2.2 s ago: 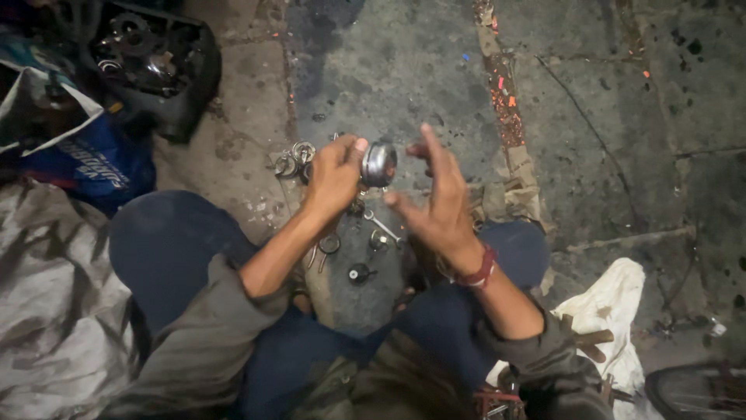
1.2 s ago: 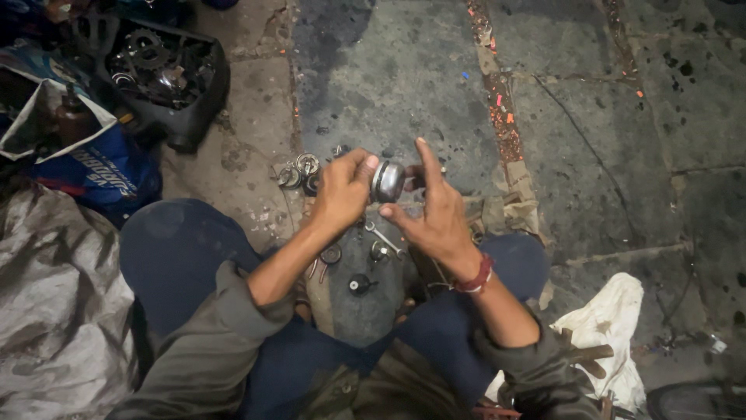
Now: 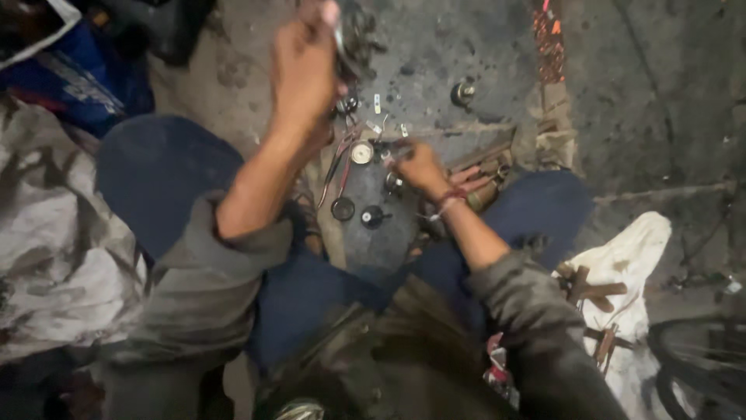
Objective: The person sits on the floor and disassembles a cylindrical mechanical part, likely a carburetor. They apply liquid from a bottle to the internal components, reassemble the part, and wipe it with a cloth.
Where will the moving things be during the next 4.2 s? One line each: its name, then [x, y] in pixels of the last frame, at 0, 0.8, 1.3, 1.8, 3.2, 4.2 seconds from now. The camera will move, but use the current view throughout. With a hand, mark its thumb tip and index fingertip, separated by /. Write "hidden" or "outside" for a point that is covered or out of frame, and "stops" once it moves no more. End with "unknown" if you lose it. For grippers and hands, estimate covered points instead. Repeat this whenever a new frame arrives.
metal bell base with clamp and lever: [352, 42] [361, 60] [402, 80] [406, 85] stops
black bell dome: [343, 209] [378, 120] [431, 74] [427, 82] stops
left hand: [330, 16]/[345, 30] [345, 26]/[353, 49] [395, 50]/[394, 61] [402, 55]/[395, 64] [396, 59]/[396, 75] [402, 67]/[395, 65]
right hand: [386, 166]/[393, 145] [397, 121]/[381, 102] [423, 116]/[447, 48] [417, 123]/[437, 54] [421, 127]/[432, 72] [442, 92]/[438, 54]

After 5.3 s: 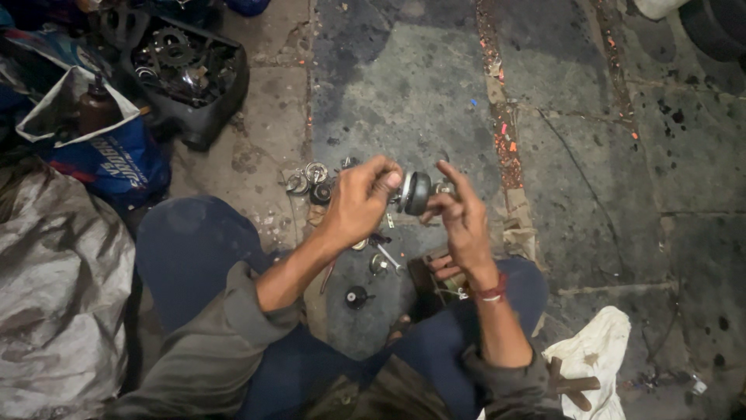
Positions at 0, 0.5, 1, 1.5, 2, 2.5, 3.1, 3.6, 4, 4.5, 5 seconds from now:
metal bell base with clamp and lever: [403, 191] [403, 192] [403, 194] [405, 194] [396, 198] [398, 199] [396, 191] [395, 203] [375, 192] [366, 207] [371, 210]
black bell dome: [418, 194] [418, 195] [417, 195] [419, 195] [410, 199] [408, 203] [409, 195] [407, 209] [387, 195] [366, 185] [374, 190]
left hand: [397, 176]/[396, 173] [399, 175]/[396, 174] [399, 174]/[398, 173] [399, 179]/[395, 179] [395, 162]/[396, 186] [406, 165]/[390, 183] [396, 158]/[390, 182] [398, 162]/[377, 188] [378, 156]/[360, 180] [355, 153]/[373, 164] [366, 176]/[379, 182]
right hand: [429, 205]/[442, 158] [407, 229]/[447, 160] [418, 219]/[450, 157] [411, 222]/[427, 174] [390, 226]/[417, 178] [415, 198]/[409, 183] [398, 212]/[421, 180] [396, 228]/[414, 191] [383, 202]/[392, 178] [405, 203]/[418, 191] [414, 203]/[415, 198]

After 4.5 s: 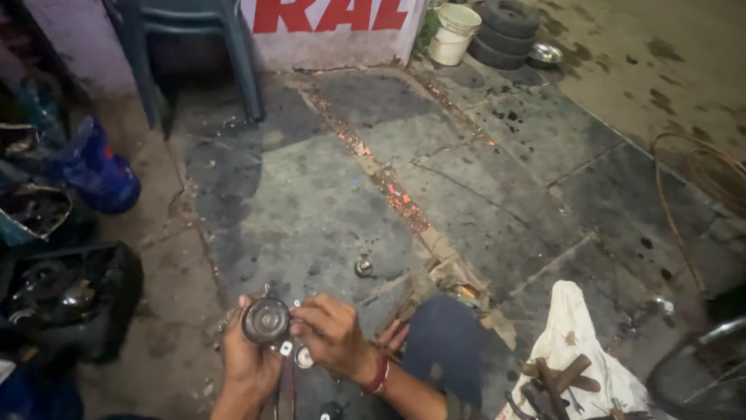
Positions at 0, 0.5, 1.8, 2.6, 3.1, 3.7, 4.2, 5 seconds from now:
black bell dome: [266, 321] [280, 319] [279, 309] [279, 314] [282, 314] [281, 313] [284, 320] [291, 318]
left hand: [242, 300]/[263, 300] [267, 311]/[280, 310] [271, 303]/[283, 302] [262, 297]/[280, 306] [269, 303]/[284, 307] [269, 304]/[286, 308] [272, 309]/[287, 310] [282, 310]/[295, 310]
right hand: [293, 326]/[296, 311] [310, 316]/[310, 311] [312, 305]/[309, 305] [315, 310]/[312, 287] [318, 303]/[310, 283] [317, 303]/[312, 277] [317, 300]/[320, 270] [321, 296]/[324, 267]

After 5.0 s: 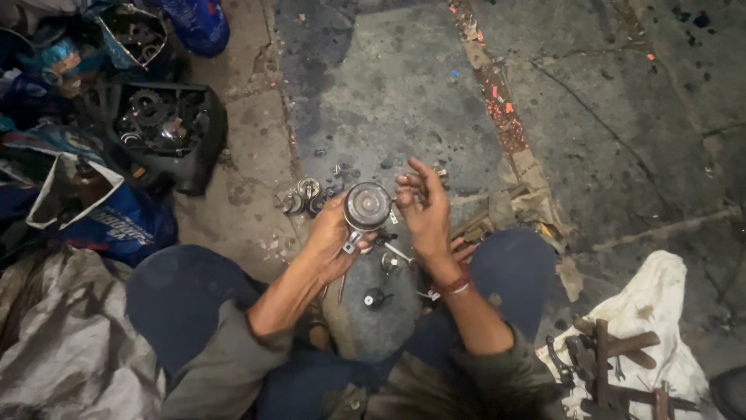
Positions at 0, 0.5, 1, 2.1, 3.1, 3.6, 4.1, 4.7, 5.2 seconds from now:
metal bell base with clamp and lever: [357, 232] [361, 217] [369, 223] [348, 239] [339, 228] [347, 220] [337, 214] [337, 218] [343, 219]
black bell dome: [367, 205] [375, 218] [380, 223] [359, 241] [336, 201] [353, 190] [342, 185] [345, 187] [351, 189]
left hand: [360, 194]/[373, 199] [358, 188]/[363, 207] [362, 193]/[364, 215] [347, 205]/[355, 236] [325, 178]/[347, 198] [349, 189]/[356, 194] [341, 186]/[347, 192] [343, 184]/[351, 190] [346, 188]/[356, 193]
right hand: [403, 191]/[412, 162] [354, 243]/[380, 191] [367, 241]/[380, 202] [362, 249]/[370, 221] [371, 218]/[380, 204] [388, 196]/[392, 200] [382, 199]/[386, 197] [377, 197]/[375, 188] [381, 188]/[380, 178]

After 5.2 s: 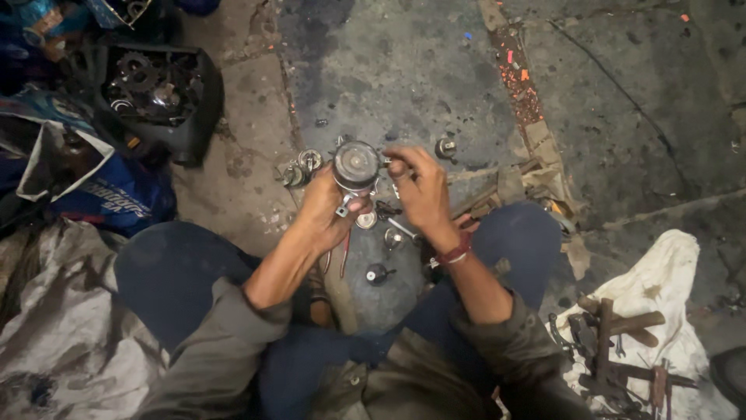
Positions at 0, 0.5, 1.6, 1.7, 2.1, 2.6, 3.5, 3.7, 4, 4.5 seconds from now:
metal bell base with clamp and lever: [349, 195] [357, 205] [347, 192] [347, 195] [357, 208] [345, 203] [297, 181] [298, 171] [307, 175] [323, 193]
black bell dome: [357, 163] [370, 186] [346, 161] [347, 163] [367, 179] [355, 173] [299, 154] [292, 141] [300, 146] [330, 158]
dirty grey-green rag: [530, 186] [530, 186] [530, 186] [530, 186] [530, 186] [530, 186] [529, 246] [538, 231] [594, 227] [367, 179]
left hand: [351, 162]/[362, 168] [360, 174]/[373, 187] [346, 162]/[356, 168] [341, 165]/[353, 170] [364, 174]/[372, 182] [352, 173]/[366, 175] [303, 165]/[312, 166] [301, 160]/[313, 156] [303, 157]/[315, 151] [325, 157]/[343, 156]
right hand: [388, 163]/[387, 152] [406, 144]/[396, 141] [399, 176]/[395, 167] [386, 178]/[392, 168] [399, 165]/[399, 171] [392, 167]/[389, 170] [557, 252]/[568, 241] [602, 241]/[596, 243] [634, 183]/[621, 177] [365, 182]/[384, 171]

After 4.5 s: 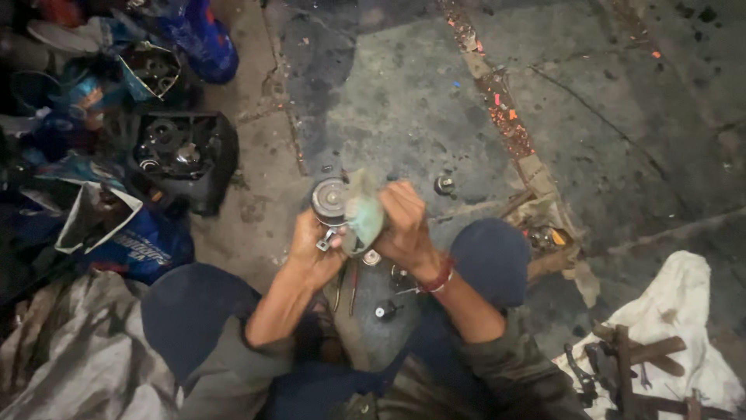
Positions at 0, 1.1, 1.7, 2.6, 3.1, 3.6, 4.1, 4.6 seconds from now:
metal bell base with clamp and lever: [328, 231] [333, 231] [400, 209] [437, 203] stops
black bell dome: [332, 198] [338, 206] [404, 199] hidden hidden hidden hidden hidden
dirty grey-green rag: [365, 216] [380, 217] [518, 210] [525, 223] [492, 197] [402, 215] [438, 237] [309, 195]
left hand: [328, 198]/[343, 196] [322, 197]/[339, 199] [396, 199]/[395, 197] [466, 249]/[483, 227] [449, 240]/[479, 204] [430, 175]/[426, 143] [408, 210]/[403, 195] [343, 242]/[342, 219]
right hand: [363, 219]/[379, 207] [396, 221]/[390, 201] [562, 202]/[579, 187] [527, 207]/[547, 184] [522, 178]/[512, 157] [477, 197]/[478, 153] [446, 244]/[401, 199] [494, 253]/[419, 182]

